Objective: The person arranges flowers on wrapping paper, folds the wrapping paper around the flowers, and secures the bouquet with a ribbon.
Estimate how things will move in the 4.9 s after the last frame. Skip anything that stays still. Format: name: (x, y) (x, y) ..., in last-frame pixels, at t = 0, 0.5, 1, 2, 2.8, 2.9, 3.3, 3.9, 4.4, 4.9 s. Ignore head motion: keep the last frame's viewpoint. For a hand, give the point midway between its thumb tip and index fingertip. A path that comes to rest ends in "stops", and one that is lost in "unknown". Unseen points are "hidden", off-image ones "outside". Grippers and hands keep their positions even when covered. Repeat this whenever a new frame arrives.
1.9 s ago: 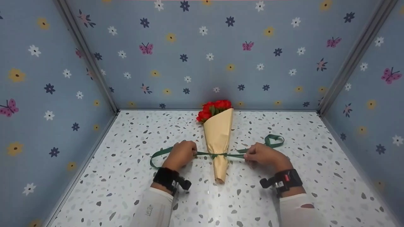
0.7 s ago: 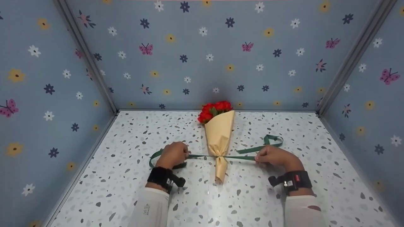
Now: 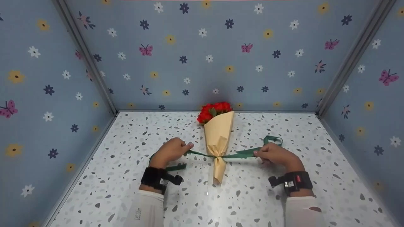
green ribbon: (218, 157) (218, 157) (219, 157) (213, 150) stops
left hand: (184, 147) (186, 139) (195, 136) (199, 138) (209, 137) (211, 138) (208, 136) (189, 143) (177, 146) (179, 148)
right hand: (255, 154) (259, 144) (263, 140) (192, 116) (209, 134) (209, 134) (215, 134) (220, 132) stops

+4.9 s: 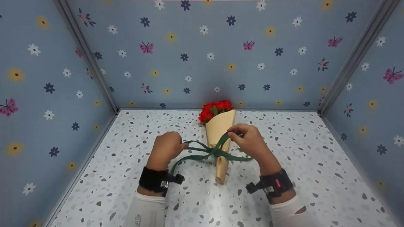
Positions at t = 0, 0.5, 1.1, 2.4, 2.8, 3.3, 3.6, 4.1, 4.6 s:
left hand: (181, 146) (201, 149) (213, 142) (201, 144) (201, 144) (201, 144) (202, 145) stops
right hand: (223, 131) (219, 133) (215, 136) (197, 196) (202, 186) (215, 160) (214, 151) stops

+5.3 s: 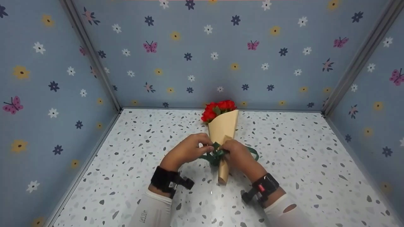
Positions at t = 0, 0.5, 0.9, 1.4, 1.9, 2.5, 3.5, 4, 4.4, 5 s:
left hand: (209, 147) (210, 148) (210, 148) (211, 148) (211, 148) (212, 149) (208, 147) (207, 146) (202, 144) (190, 142)
right hand: (216, 151) (218, 150) (218, 149) (217, 149) (219, 149) (219, 149) (221, 138) (219, 142) (228, 135) (246, 135)

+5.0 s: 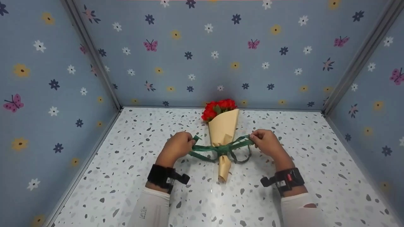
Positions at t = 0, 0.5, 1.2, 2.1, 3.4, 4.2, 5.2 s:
green ribbon: (222, 150) (221, 153) (220, 154) (219, 154) (222, 155) (216, 152) (214, 154)
left hand: (190, 141) (186, 146) (183, 152) (183, 153) (216, 148) (206, 140) (175, 133)
right hand: (246, 134) (257, 146) (264, 153) (266, 150) (249, 140) (220, 151) (211, 152)

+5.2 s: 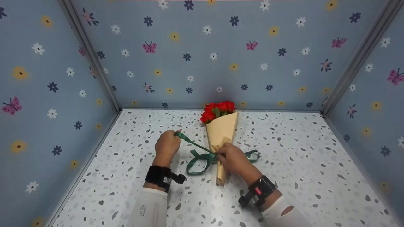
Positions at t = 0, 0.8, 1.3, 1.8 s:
left hand: (174, 135) (190, 148) (179, 146) unknown

